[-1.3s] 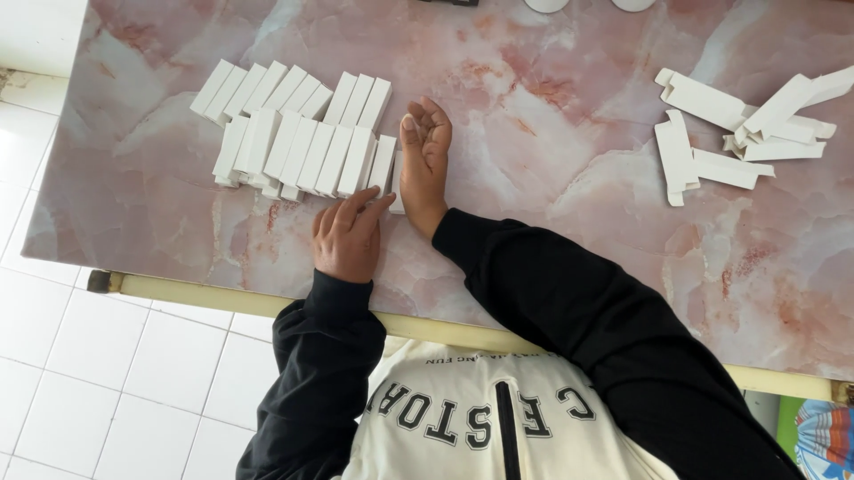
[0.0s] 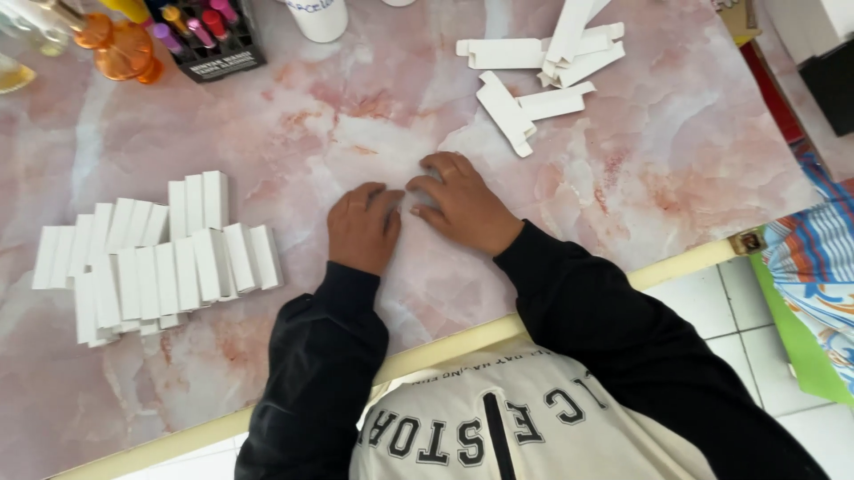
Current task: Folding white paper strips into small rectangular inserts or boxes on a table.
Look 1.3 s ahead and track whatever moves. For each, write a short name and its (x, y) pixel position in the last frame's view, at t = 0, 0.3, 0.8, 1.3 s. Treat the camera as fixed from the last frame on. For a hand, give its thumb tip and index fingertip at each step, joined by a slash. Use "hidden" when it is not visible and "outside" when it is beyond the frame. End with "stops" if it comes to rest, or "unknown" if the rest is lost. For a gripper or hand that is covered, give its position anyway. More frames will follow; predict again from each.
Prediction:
flat white paper box blank: (552, 103) (552, 103) (567, 116) (570, 83)
left hand: (392, 208)/(398, 194) (490, 147)/(495, 114) (553, 131)/(562, 99) (539, 98)/(522, 60)
right hand: (416, 208)/(413, 186) (509, 138)/(505, 110) (577, 102)/(587, 73) (570, 90)/(619, 51)

